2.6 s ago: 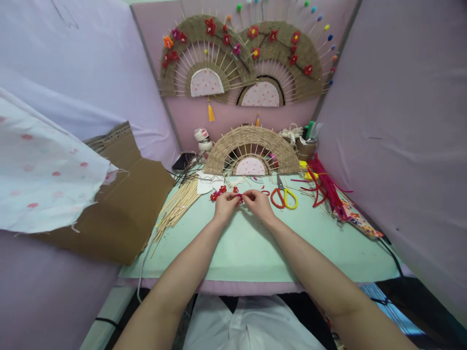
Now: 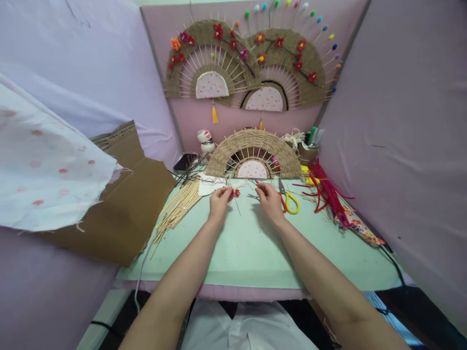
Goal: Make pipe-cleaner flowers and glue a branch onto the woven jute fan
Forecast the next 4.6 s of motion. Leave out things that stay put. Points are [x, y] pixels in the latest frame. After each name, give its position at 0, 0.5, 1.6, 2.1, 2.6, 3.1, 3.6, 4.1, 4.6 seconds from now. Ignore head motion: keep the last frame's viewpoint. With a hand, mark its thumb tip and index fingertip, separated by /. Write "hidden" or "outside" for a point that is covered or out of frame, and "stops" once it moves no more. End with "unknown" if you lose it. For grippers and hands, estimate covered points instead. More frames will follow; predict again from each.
magenta pipe-cleaner flower: [231, 194] [227, 191] [246, 212] stops
thin white flower stamens: hidden hidden [246, 185] [238, 196] [235, 194] [236, 195] [239, 196] [239, 196] [242, 200]
left hand: [232, 189]/[232, 190] [227, 189]/[226, 189] [244, 195]/[244, 193] [241, 192]/[241, 194] [236, 190]/[236, 193] [238, 191]/[237, 194] [240, 193]/[239, 196] [241, 194]/[240, 197] [246, 203]/[247, 205]
right hand: [258, 188]/[255, 186] [251, 178]/[248, 177] [246, 187]/[248, 190] [240, 198]/[243, 202] [253, 184]/[251, 185] [262, 182]/[259, 184] [243, 197]/[245, 199] stops

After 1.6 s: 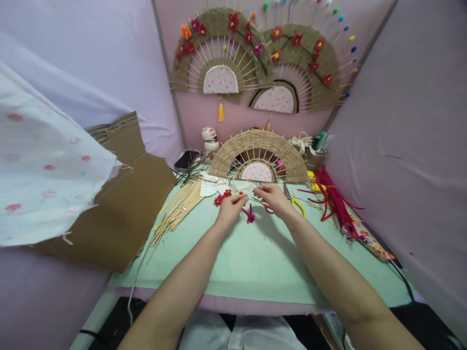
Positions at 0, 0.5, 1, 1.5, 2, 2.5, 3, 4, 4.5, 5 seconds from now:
thin white flower stamens: [253, 189] [244, 200] [241, 197] [242, 198] [245, 200] [246, 200] [248, 204] [254, 206] [250, 202] [252, 207]
left hand: [250, 200]/[249, 197] [248, 197]/[247, 198] [243, 194]/[241, 197] [245, 195]/[243, 197] [248, 197]/[245, 199] [248, 198]/[246, 201] [252, 208]/[253, 210] [254, 206]/[253, 207] [252, 204]/[251, 205] [254, 208]/[252, 209]
right hand: [253, 191]/[254, 194] [246, 202]/[248, 207] [258, 188]/[256, 188] [268, 186]/[265, 188] [250, 201]/[251, 204] [248, 203]/[250, 207] [251, 203]/[250, 205] [252, 199]/[251, 200] [253, 198]/[248, 196] [252, 202]/[252, 205]

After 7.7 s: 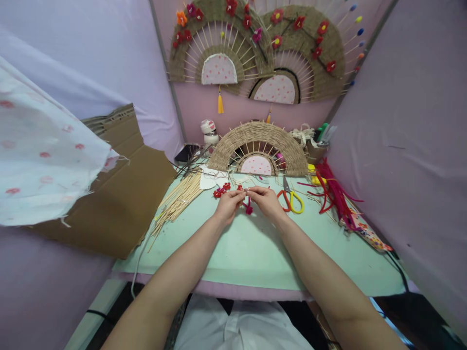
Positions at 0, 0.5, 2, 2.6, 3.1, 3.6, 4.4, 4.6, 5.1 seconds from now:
magenta pipe-cleaner flower: [249, 208] [249, 208] [249, 207] [245, 193] stops
thin white flower stamens: [246, 193] [246, 196] [255, 190] [247, 191] [244, 192] [247, 192] hidden hidden hidden
left hand: [249, 193]/[247, 195] [247, 199]/[248, 192] [248, 206]/[249, 206] [248, 191]/[244, 191] [245, 189]/[242, 189] [250, 193]/[245, 191] [250, 195]/[248, 192] [248, 192]/[246, 190] [246, 191]/[242, 189]
right hand: [246, 192]/[245, 191] [250, 197]/[248, 201] [256, 187]/[255, 190] [249, 191]/[246, 193] stops

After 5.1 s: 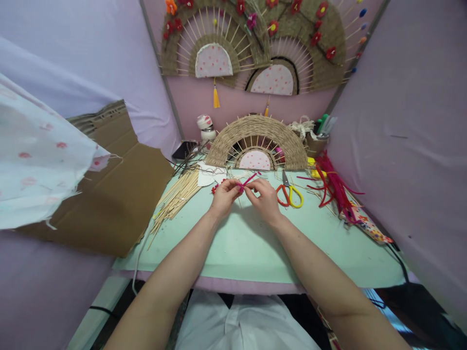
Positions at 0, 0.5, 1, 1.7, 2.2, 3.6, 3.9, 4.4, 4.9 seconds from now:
magenta pipe-cleaner flower: [242, 187] [243, 188] [241, 186] [243, 190] [245, 193] [255, 201] [243, 189] [245, 192] [241, 191]
left hand: [243, 186]/[239, 185] [243, 186]/[239, 185] [241, 185]/[237, 183] [247, 189]/[243, 189] [248, 194]/[245, 192] [250, 199]/[255, 200] [245, 188]/[241, 186] [247, 191]/[244, 190] [245, 189]/[241, 187]
right hand: [246, 188]/[245, 191] [249, 184]/[248, 186] [246, 190]/[243, 191] [246, 186]/[249, 190] [247, 190]/[251, 198] [252, 196]/[256, 200] [255, 185]/[253, 179] [247, 190]/[251, 196] [253, 184]/[249, 179]

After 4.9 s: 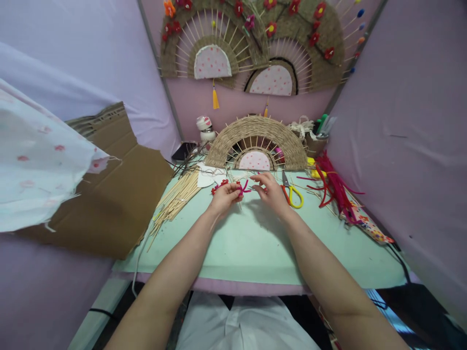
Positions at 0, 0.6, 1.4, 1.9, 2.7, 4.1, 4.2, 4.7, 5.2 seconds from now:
right hand: [253, 185]/[248, 180] [246, 193]/[248, 199] [247, 188]/[248, 192] [245, 191]/[246, 195] [247, 190]/[246, 192] [243, 193]/[243, 197] [243, 194]/[243, 197] [244, 191]/[244, 190] [253, 184]/[251, 185]

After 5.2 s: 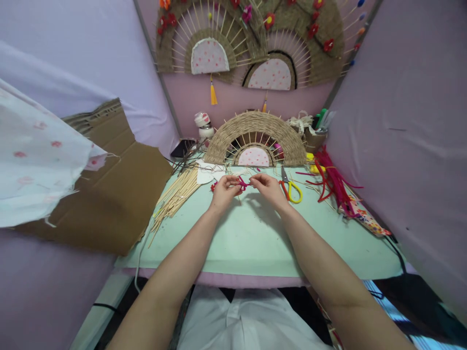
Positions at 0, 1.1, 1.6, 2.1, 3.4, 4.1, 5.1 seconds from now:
magenta pipe-cleaner flower: [242, 185] [249, 194] [241, 186] stops
left hand: [242, 186]/[236, 180] [246, 193]/[245, 193] [241, 186]/[238, 181] [246, 186]/[243, 185] [240, 185]/[240, 186] [242, 186]/[242, 186] [240, 184]/[238, 184]
right hand: [251, 179]/[250, 181] [250, 192]/[252, 197] [248, 184]/[245, 180] [247, 187]/[245, 188] [247, 186]/[246, 185] [245, 187]/[245, 191] [246, 185]/[247, 191]

